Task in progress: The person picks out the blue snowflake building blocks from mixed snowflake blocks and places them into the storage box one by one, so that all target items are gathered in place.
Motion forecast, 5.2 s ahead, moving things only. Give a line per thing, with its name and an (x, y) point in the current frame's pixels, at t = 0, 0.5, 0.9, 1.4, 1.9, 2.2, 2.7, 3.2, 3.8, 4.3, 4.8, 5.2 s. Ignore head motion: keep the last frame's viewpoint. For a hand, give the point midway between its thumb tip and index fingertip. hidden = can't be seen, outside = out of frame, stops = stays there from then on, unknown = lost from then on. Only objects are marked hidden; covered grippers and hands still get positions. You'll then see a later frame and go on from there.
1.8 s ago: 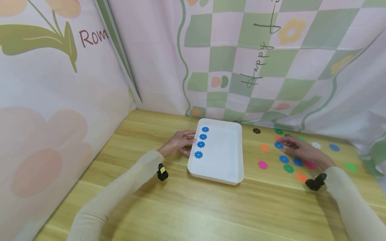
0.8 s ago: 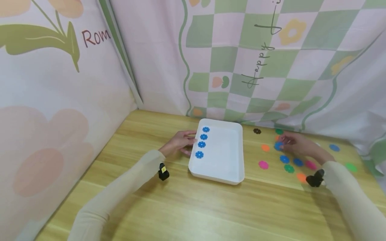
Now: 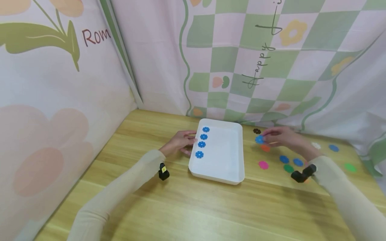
blue snowflake block: (260, 140) (241, 139) (222, 144) (204, 159) (198, 163) stops
right hand: (270, 138) (252, 137) (233, 143) (214, 156) (208, 159) (208, 160) (217, 150) (242, 139) (279, 142) (294, 154) stops

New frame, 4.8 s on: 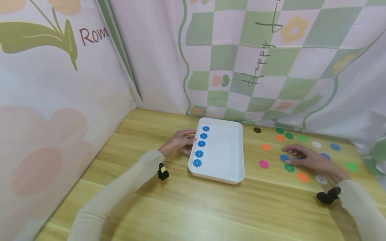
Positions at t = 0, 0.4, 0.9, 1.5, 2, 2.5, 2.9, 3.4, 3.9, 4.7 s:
blue snowflake block: (285, 158) (284, 157) (283, 156) (274, 146) (249, 137) (226, 129) (218, 128) (214, 130) stops
right hand: (293, 155) (293, 156) (292, 157) (285, 144) (261, 135) (238, 128) (229, 127) (225, 130) (226, 129) (243, 120)

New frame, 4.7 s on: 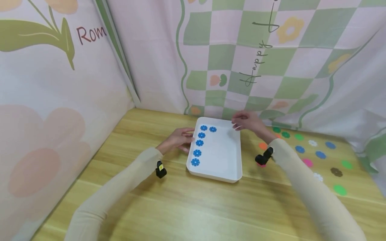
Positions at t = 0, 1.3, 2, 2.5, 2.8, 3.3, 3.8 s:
blue snowflake block: (295, 160) (295, 160) (294, 159) (294, 158) (294, 157) (295, 157) (286, 148)
right hand: (241, 119) (297, 142) (301, 155) (303, 157) (303, 158) (302, 159) (295, 145)

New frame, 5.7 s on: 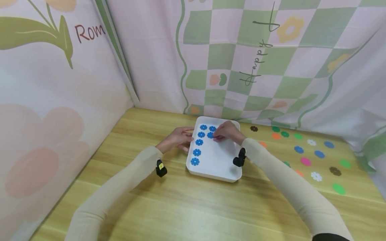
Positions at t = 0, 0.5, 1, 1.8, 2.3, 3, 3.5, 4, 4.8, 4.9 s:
blue snowflake block: (299, 149) (299, 149) (299, 149) (299, 149) (299, 149) (299, 149) (299, 149) (297, 149) (276, 137) (270, 136)
right hand: (222, 134) (224, 130) (241, 124) (281, 130) (298, 137) (305, 147) (306, 148) (305, 149) (287, 136) (282, 134)

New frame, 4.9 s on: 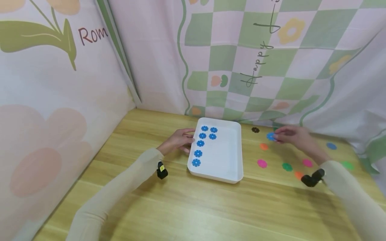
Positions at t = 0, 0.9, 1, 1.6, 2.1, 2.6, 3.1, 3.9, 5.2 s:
blue snowflake block: (271, 137) (224, 137) (219, 140) (211, 144) stops
right hand: (283, 135) (235, 136) (230, 138) (222, 143) (225, 141) (232, 133) (261, 127) (300, 134) (323, 151)

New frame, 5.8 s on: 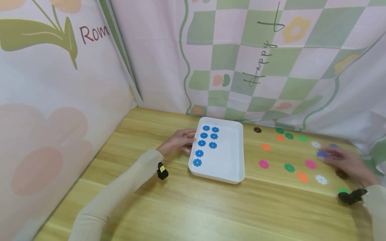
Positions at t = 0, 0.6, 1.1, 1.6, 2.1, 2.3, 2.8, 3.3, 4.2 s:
blue snowflake block: (323, 154) (322, 156) (308, 148) (284, 137) (250, 138) (237, 139) (218, 146) (212, 155) (211, 154)
right hand: (328, 154) (329, 154) (317, 146) (295, 136) (262, 136) (250, 139) (230, 145) (223, 152) (229, 144)

